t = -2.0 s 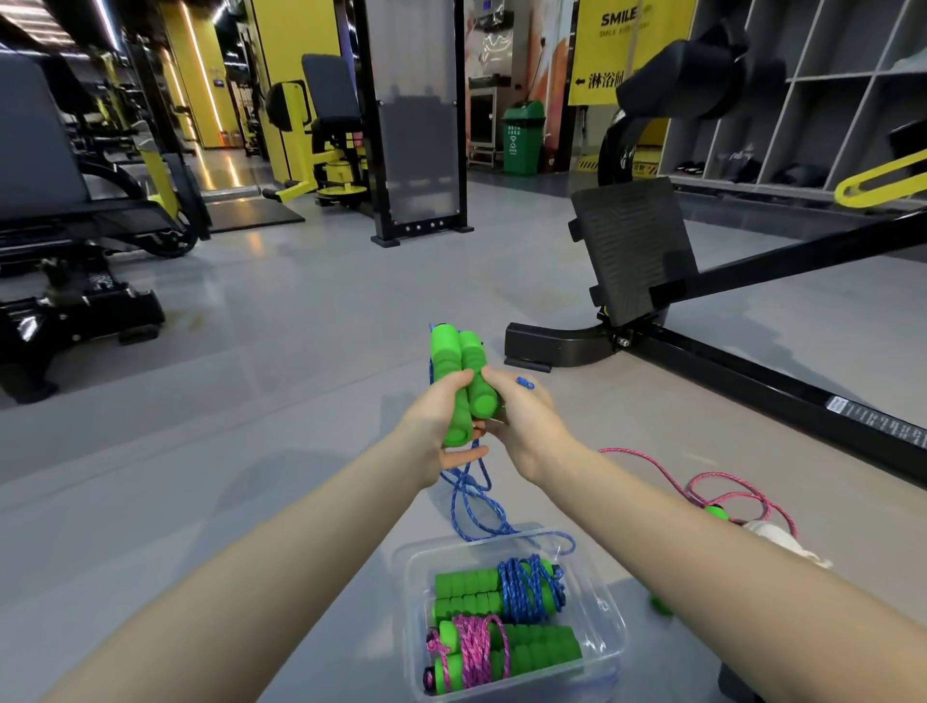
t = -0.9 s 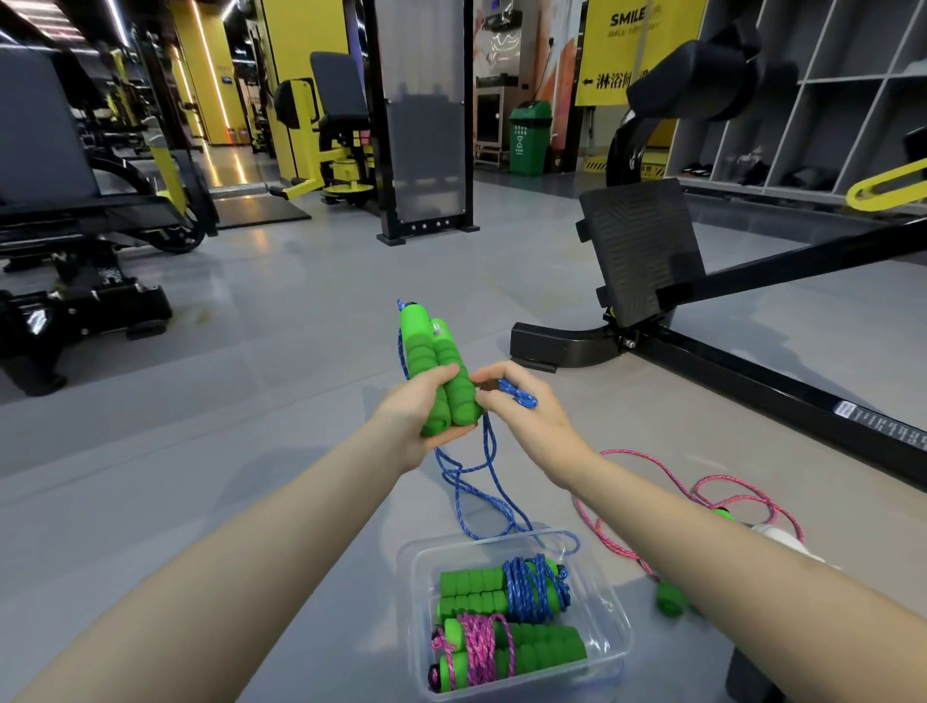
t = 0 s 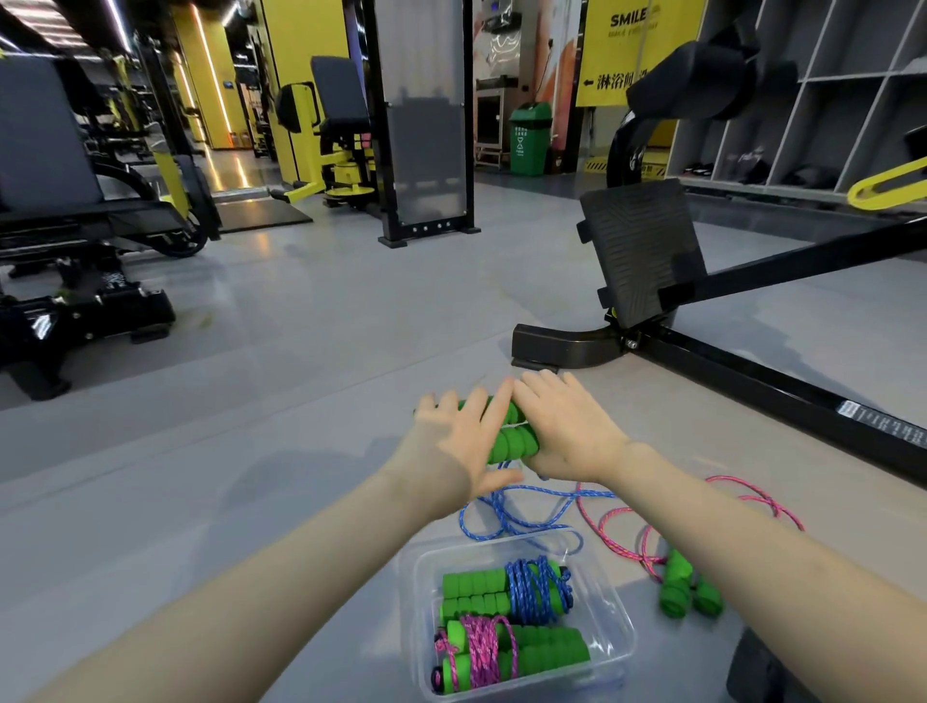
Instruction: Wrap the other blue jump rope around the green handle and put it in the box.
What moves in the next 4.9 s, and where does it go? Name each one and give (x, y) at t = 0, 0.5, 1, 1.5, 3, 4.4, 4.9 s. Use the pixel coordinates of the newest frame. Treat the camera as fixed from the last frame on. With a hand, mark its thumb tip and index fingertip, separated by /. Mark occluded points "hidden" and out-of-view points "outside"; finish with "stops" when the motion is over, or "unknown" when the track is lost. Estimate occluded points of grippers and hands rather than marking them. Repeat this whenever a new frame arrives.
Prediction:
blue jump rope with green handles: (495, 431) (470, 422) (470, 394) (464, 401) (478, 396) (457, 359) (459, 388)
left hand: (524, 458)/(504, 372) (471, 450)/(469, 389) (459, 414)/(474, 371) (456, 428)/(482, 388) (448, 423)/(489, 392) (419, 377)/(462, 362) (429, 400)/(473, 390)
right hand: (531, 451)/(522, 411) (516, 448)/(505, 396) (504, 431)/(494, 358) (495, 395)/(493, 397) (523, 357)/(524, 379) (488, 403)/(484, 412) (529, 348)/(549, 382)

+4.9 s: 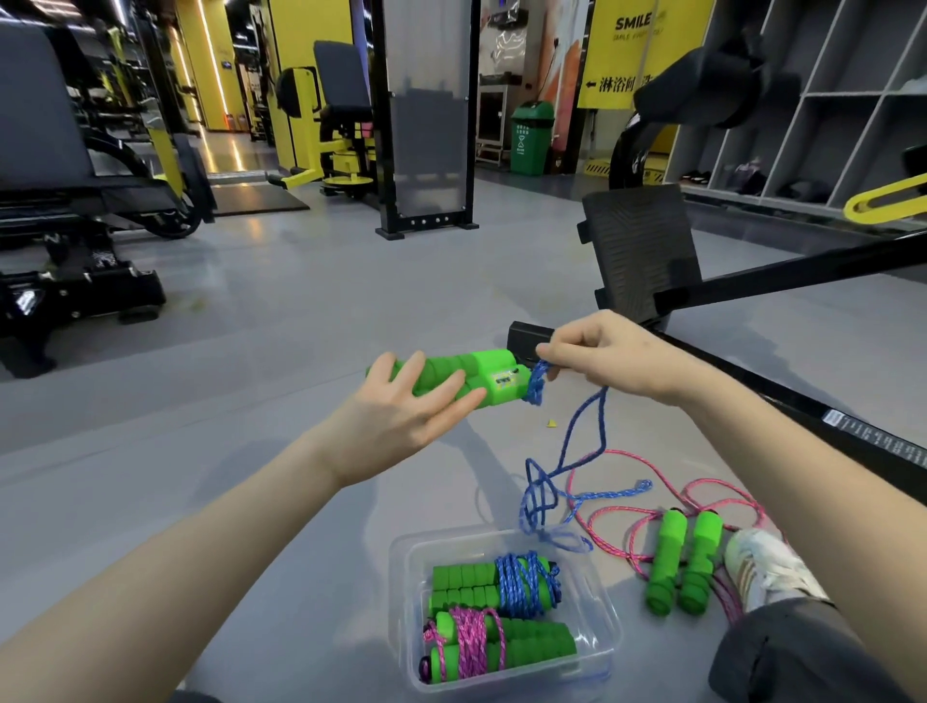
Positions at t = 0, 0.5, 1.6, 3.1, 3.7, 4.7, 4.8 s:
blue jump rope with green handles: (461, 380) (570, 417) (474, 357) (494, 394) (575, 416) (479, 401) (493, 425)
left hand: (430, 391)/(474, 382) (520, 417)/(567, 411) (444, 373)/(487, 356) (453, 402)/(501, 394) (524, 419)/(572, 415) (443, 407)/(493, 403) (461, 433)/(508, 430)
right hand: (533, 343)/(550, 378) (550, 331)/(585, 372) (569, 356)/(541, 361) (562, 346)/(545, 361) (562, 361)/(542, 368) (554, 391)/(523, 403) (556, 381)/(523, 388)

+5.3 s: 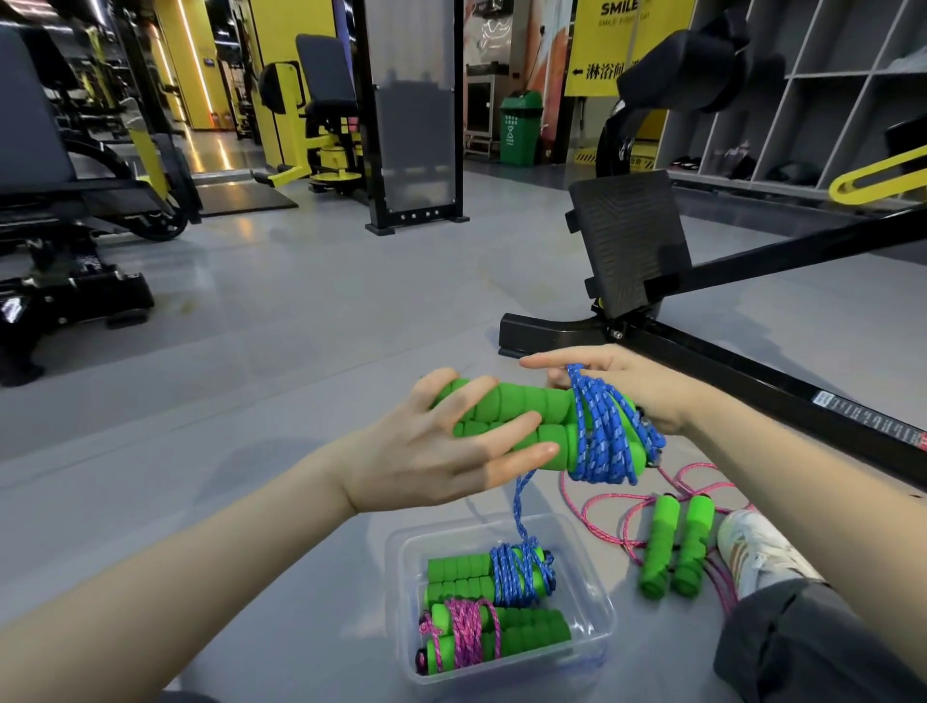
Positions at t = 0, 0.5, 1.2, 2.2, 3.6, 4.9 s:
blue jump rope with green handles: (550, 426) (442, 366) (489, 449) (442, 387) (504, 446) (499, 509)
left hand: (500, 437)/(545, 426) (413, 382)/(454, 367) (451, 453)/(496, 446) (401, 408)/(454, 385) (470, 450)/(510, 439) (484, 500)/(489, 451)
right hand: (554, 384)/(520, 373) (500, 434)/(497, 450) (521, 337)/(560, 361) (501, 420)/(526, 434) (518, 427)/(502, 428) (530, 536)/(505, 493)

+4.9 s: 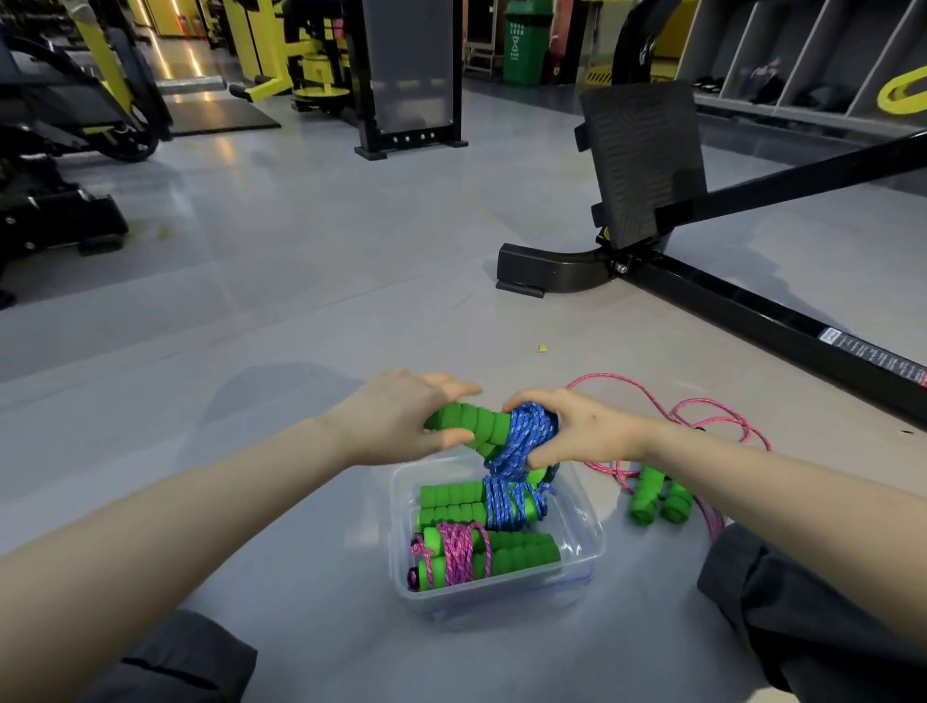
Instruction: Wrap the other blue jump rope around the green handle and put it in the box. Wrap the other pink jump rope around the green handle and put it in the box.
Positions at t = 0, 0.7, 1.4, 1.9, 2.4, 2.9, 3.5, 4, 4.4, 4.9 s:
blue jump rope with green handles: (492, 436) (479, 397) (513, 468) (494, 477) (487, 482) (483, 487) (484, 484) (502, 478) (484, 487) (484, 487)
pink jump rope with green handles: (663, 490) (663, 490) (663, 490) (663, 490) (663, 490) (663, 490) (663, 490) (663, 490) (677, 459) (583, 367)
left hand: (477, 427)/(484, 377) (507, 390)/(456, 394) (498, 510)/(498, 434) (449, 539)/(458, 485) (467, 534)/(470, 487) (479, 507)/(474, 451) (474, 499)/(470, 450) (523, 472)/(504, 439) (559, 463)/(554, 419) (524, 379)/(526, 393)
right hand: (525, 463)/(500, 420) (468, 433)/(462, 420) (506, 453)/(478, 470) (492, 460)/(477, 494) (515, 465)/(520, 443) (499, 483)/(491, 452) (500, 482)/(491, 449) (566, 449)/(553, 430) (639, 492)/(672, 451) (550, 392)/(571, 366)

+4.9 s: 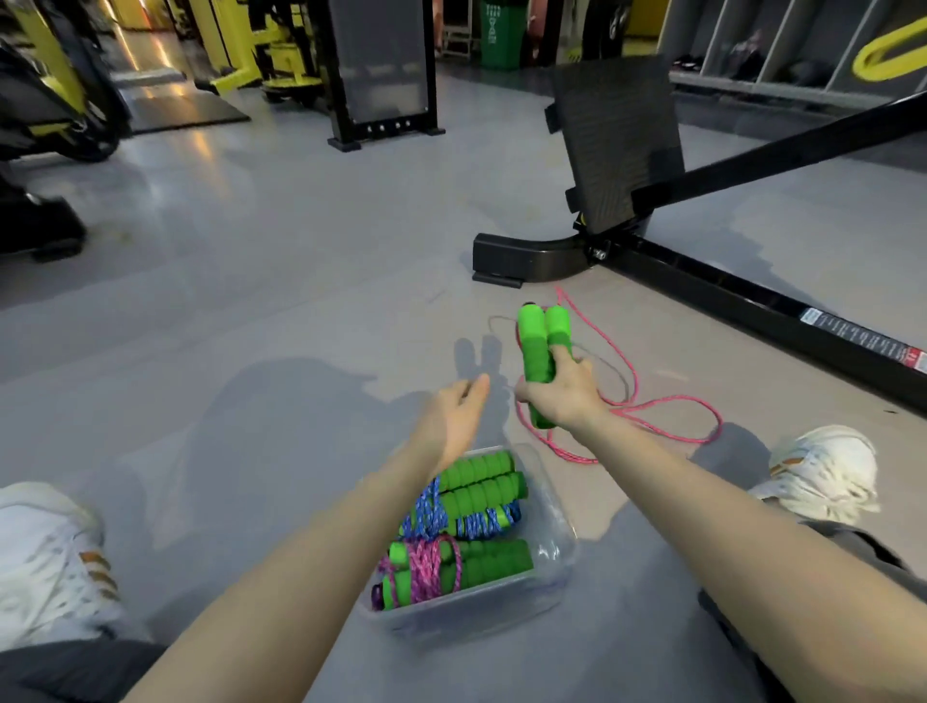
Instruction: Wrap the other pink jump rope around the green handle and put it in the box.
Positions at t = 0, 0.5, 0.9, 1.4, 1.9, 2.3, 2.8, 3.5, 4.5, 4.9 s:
pink jump rope with green handles: (546, 362) (381, 246) (414, 279) (352, 310) (360, 309) (367, 309) (393, 324) (391, 336) (417, 323) (426, 334)
left hand: (487, 376)/(493, 390) (383, 222)/(394, 231) (450, 314)/(408, 190) (317, 309)/(394, 265) (271, 324)/(367, 275) (358, 295)/(394, 272) (363, 350)/(425, 312) (360, 348)/(425, 336) (374, 367)/(436, 341) (395, 379)/(454, 361)
right hand: (517, 389)/(540, 360) (395, 277)/(392, 226) (441, 333)/(396, 297) (431, 322)/(435, 320) (510, 303)/(550, 337) (424, 374)/(425, 278) (458, 355)/(444, 292) (454, 366)/(424, 296) (492, 337)/(465, 272) (503, 350)/(471, 279)

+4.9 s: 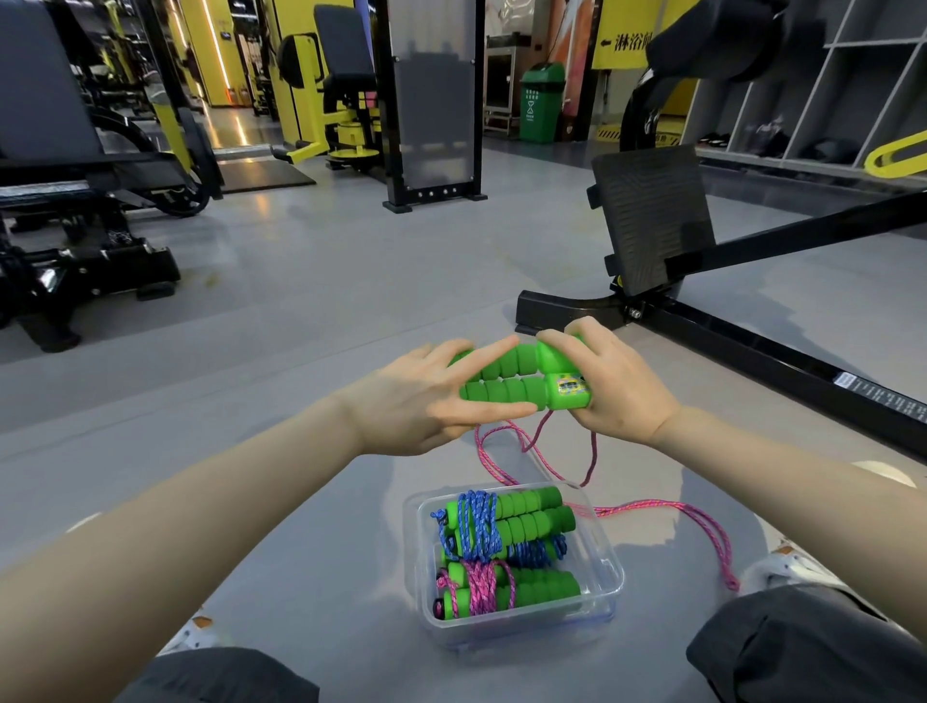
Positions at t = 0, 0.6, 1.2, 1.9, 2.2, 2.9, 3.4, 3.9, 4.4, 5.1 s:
pink jump rope with green handles: (514, 375) (507, 379) (502, 374) (504, 344) (465, 353) (552, 407) (513, 317) (456, 368) (573, 386) (486, 375)
left hand: (484, 410)/(532, 398) (465, 404)/(511, 391) (453, 382)/(503, 387) (451, 359)/(503, 355) (414, 370)/(464, 360) (487, 406)/(541, 412) (457, 335)/(511, 325) (406, 380)/(459, 379) (510, 390)/(564, 398) (438, 385)/(487, 387)
right hand: (564, 394)/(542, 335) (550, 397)/(536, 340) (535, 403)/(538, 320) (509, 393)/(525, 407) (532, 399)/(518, 405) (582, 359)/(562, 353) (540, 350)/(527, 373) (513, 354)/(548, 387) (574, 347)/(581, 372) (516, 359)/(563, 396)

